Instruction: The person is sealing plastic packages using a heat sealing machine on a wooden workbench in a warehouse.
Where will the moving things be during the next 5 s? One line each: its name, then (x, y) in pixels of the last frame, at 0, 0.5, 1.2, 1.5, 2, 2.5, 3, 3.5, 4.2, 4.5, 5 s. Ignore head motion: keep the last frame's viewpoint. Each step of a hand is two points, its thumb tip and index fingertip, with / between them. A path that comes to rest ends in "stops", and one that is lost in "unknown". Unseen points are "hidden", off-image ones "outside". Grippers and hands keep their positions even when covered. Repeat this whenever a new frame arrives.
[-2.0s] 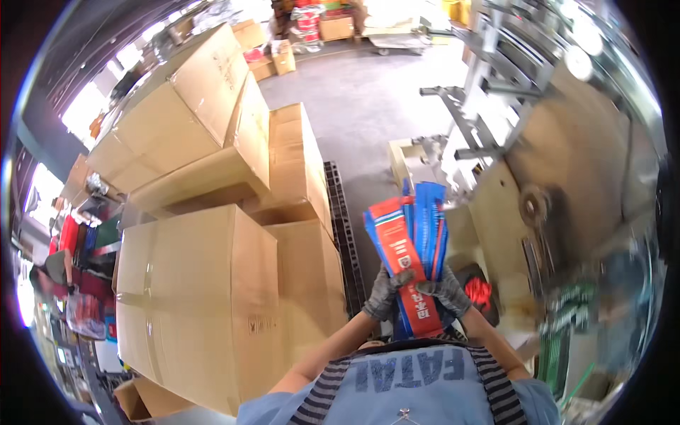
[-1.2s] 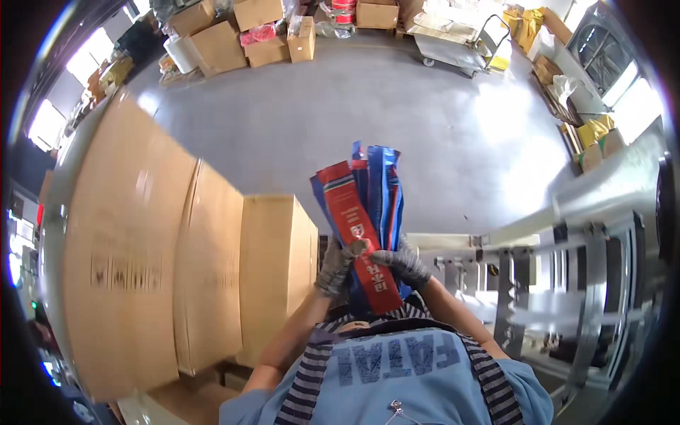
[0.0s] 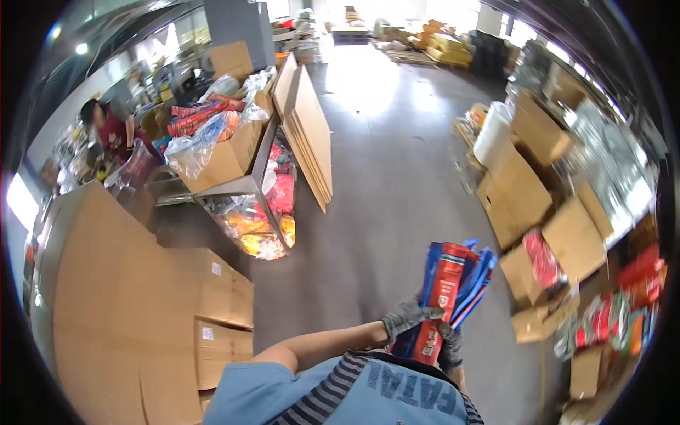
bundle of blue and red plastic packages: (444, 297) (383, 127) (364, 67) (348, 58) (337, 44) (302, 39) (284, 38) (249, 48) (225, 48) (219, 49) (229, 45)
left hand: (442, 313)/(439, 294) (382, 129)/(375, 133) (367, 68)/(362, 74) (349, 59)/(345, 64) (338, 44)/(336, 48) (303, 39)/(300, 43) (285, 37)/(285, 41) (249, 52)/(248, 55) (224, 49)/(223, 53) (217, 49)/(217, 54) (226, 46)/(227, 48)
right hand: (441, 328)/(444, 308) (388, 137)/(380, 136) (370, 70)/(368, 74) (353, 61)/(350, 64) (340, 45)/(339, 49) (306, 38)/(302, 42) (288, 39)/(286, 41) (252, 44)/(250, 48) (226, 47)/(226, 50) (219, 48)/(219, 52) (227, 45)/(229, 47)

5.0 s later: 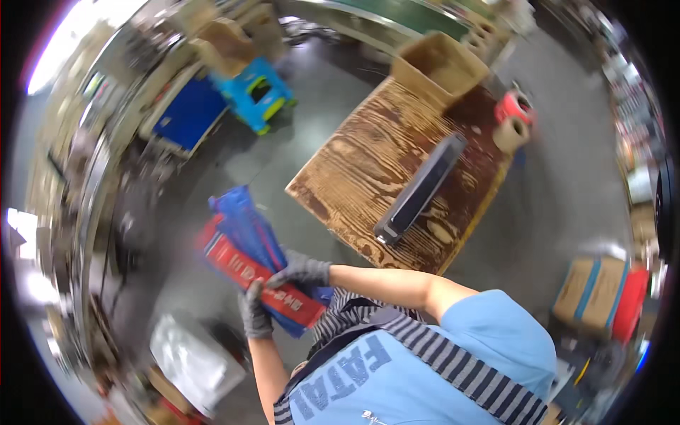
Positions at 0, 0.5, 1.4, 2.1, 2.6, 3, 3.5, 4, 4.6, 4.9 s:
bundle of blue and red plastic packages: (258, 260) (262, 114) (400, 120) (407, 116) stops
black heat sealer with hinged lid: (423, 187) (423, 187) (423, 187) (423, 187) (423, 187) (423, 187) (418, 182) (409, 178) stops
blue and red plastic package: hidden hidden hidden (403, 102) (390, 144) (369, 169) (387, 174) (381, 165) (389, 171) (391, 170)
left hand: (255, 282)/(253, 269) (245, 126)/(255, 113) (389, 113)/(416, 98) (383, 104)/(391, 103) (369, 144)/(389, 141) (333, 161)/(348, 163) (366, 166)/(373, 167) (357, 150)/(366, 151) (365, 160)/(374, 161) (366, 163)/(371, 163)
right hand: (269, 287)/(259, 256) (245, 131)/(271, 116) (384, 114)/(397, 132) (405, 113)/(414, 129) (379, 148)/(395, 172) (367, 179)/(365, 178) (386, 192)/(407, 202) (390, 177)/(405, 177) (383, 184)/(399, 181) (382, 187)/(400, 187)

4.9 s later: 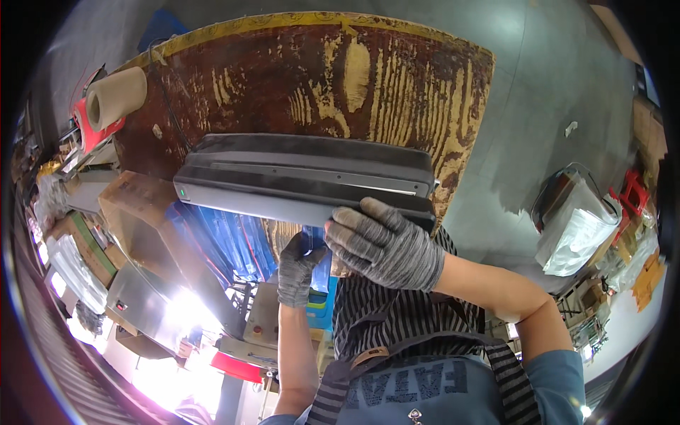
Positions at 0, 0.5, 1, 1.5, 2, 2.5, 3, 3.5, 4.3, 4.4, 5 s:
black heat sealer with hinged lid: (303, 197) (298, 154) (296, 153) (299, 158) (299, 156) (297, 159) (300, 154) (300, 152) (297, 145) (291, 148) (291, 159)
blue and red plastic package: (317, 244) (314, 238) (314, 238) (314, 238) (314, 238) (314, 238) (325, 222) (332, 198) (336, 181) (334, 178) (146, 255)
blue and red plastic package: hidden (252, 211) (251, 230) (360, 234) (357, 248) (355, 250) stops
left hand: (325, 250)/(319, 235) (266, 228)/(251, 226) (264, 250)/(245, 241) (372, 246)/(362, 228) (343, 232)/(343, 226) (352, 236)/(346, 221) (317, 225)/(307, 216) (345, 207)/(315, 190) (344, 201)/(314, 186) (344, 200)/(314, 185) (216, 269)/(169, 287)
right hand: (355, 258)/(336, 235) (357, 241)/(331, 186) (365, 242)/(345, 203) (362, 242)/(363, 227) (366, 234)/(358, 224) (368, 239)/(360, 227) (373, 228)/(368, 224) (369, 228)/(369, 224) (365, 222)/(361, 210) (362, 224)/(361, 218) (362, 241)/(358, 240)

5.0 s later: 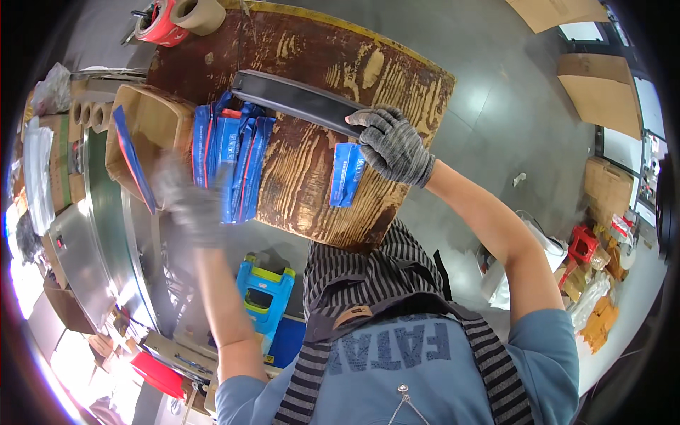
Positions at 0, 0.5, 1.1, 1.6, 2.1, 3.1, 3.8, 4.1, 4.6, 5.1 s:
black heat sealer with hinged lid: (316, 103) (329, 108) (328, 128) (318, 123) (308, 103) (316, 105) (309, 105) stops
blue and red plastic package: (134, 157) (155, 134) stops
blue and red plastic package: (346, 174) (321, 188) (306, 184) (318, 175) (318, 161) (318, 161) (318, 161) (315, 162) (325, 165) (324, 167)
blue and red plastic package: hidden hidden hidden hidden (258, 159) (351, 176) (343, 177) stops
left hand: (224, 161)/(183, 143) (327, 196)/(324, 177) (299, 191)/(292, 178) (325, 181)/(318, 163) (281, 158)/(263, 151) (352, 165)/(348, 157) (340, 169)/(307, 147) (336, 168)/(314, 151) (336, 175)/(313, 155) (329, 176)/(310, 158)
right hand: (365, 146)/(366, 139) (371, 166)/(380, 134) (347, 183)/(339, 163) (348, 173)/(342, 142) (356, 160)/(352, 117) (365, 154)/(369, 144) (370, 149)/(375, 143) (367, 148)/(370, 142) unknown

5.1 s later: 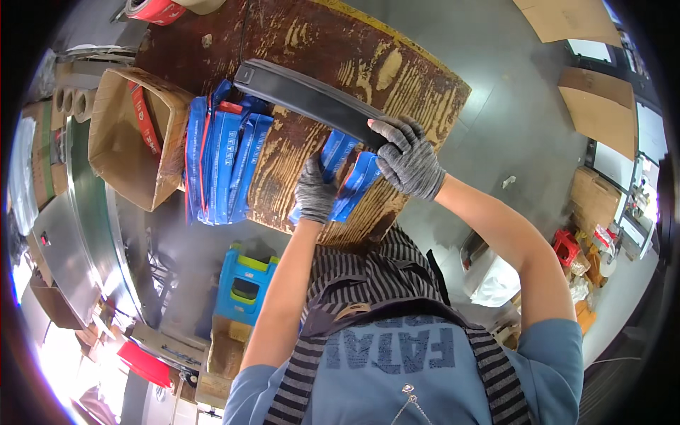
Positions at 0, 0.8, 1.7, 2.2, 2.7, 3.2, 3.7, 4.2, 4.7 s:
black heat sealer with hinged lid: (324, 100) (330, 104) (345, 127) (334, 123) (330, 105) stops
blue and red plastic package: (329, 165) (144, 110) stops
blue and red plastic package: (355, 187) (355, 187) (343, 175) (345, 170) (340, 163) (340, 163) (340, 163) (334, 163) (335, 171)
blue and red plastic package: hidden hidden hidden hidden (256, 144) (310, 203) (360, 193) (354, 194) (354, 194)
left hand: (334, 175)/(316, 155) (306, 186)/(274, 149) (339, 179)/(334, 165) (337, 182)/(332, 159) (268, 141)/(244, 133) (306, 177)/(298, 163) (362, 176)/(362, 164) (336, 163)/(320, 147) (342, 173)/(330, 157)
right hand: (381, 160)/(389, 155) (385, 157)/(392, 152) (377, 190)/(375, 168) (363, 181)/(372, 142) (364, 176)/(382, 130) (368, 171)/(382, 129) (374, 169)/(381, 154) (377, 165)/(384, 157) (377, 164)/(386, 158)

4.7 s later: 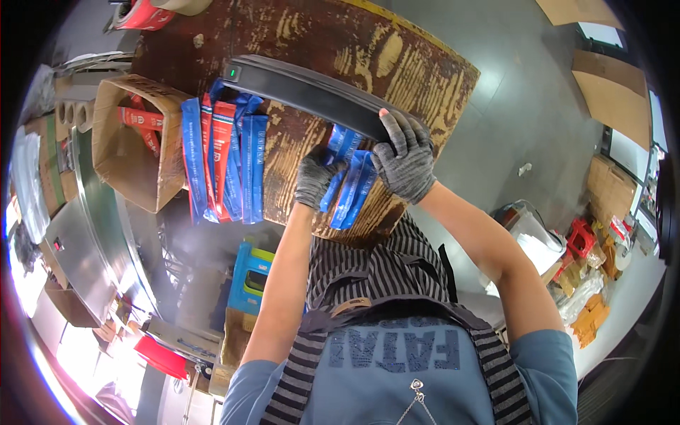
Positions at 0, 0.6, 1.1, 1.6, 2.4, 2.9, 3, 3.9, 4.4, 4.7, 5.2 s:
black heat sealer with hinged lid: (324, 96) (318, 95) (327, 96) (339, 108) (324, 120) (320, 98) (315, 98) (327, 99) (323, 97) stops
blue and red plastic package: (337, 165) (337, 164) (127, 155) (144, 135) stops
blue and red plastic package: (354, 189) (354, 189) (354, 189) (336, 190) (336, 169) (331, 159) stops
blue and red plastic package: (193, 156) (193, 156) (193, 156) (193, 156) (193, 156) (193, 156) (191, 150) (352, 188) stops
left hand: (344, 166)/(332, 150) (343, 165)/(331, 151) (217, 177)/(173, 156) (342, 178)/(339, 161) (339, 166)/(334, 148) (216, 134)/(198, 137) (209, 135)/(195, 135) (351, 186)/(348, 173) (358, 160)/(358, 153) (346, 158)/(338, 150) (337, 166)/(324, 144)
right hand: (377, 156)/(386, 150) (377, 156)/(385, 149) (380, 159)/(388, 149) (367, 192)/(377, 160) (362, 180)/(365, 161) (362, 179)/(369, 142) (362, 177)/(368, 141) (373, 162)/(382, 151) stops

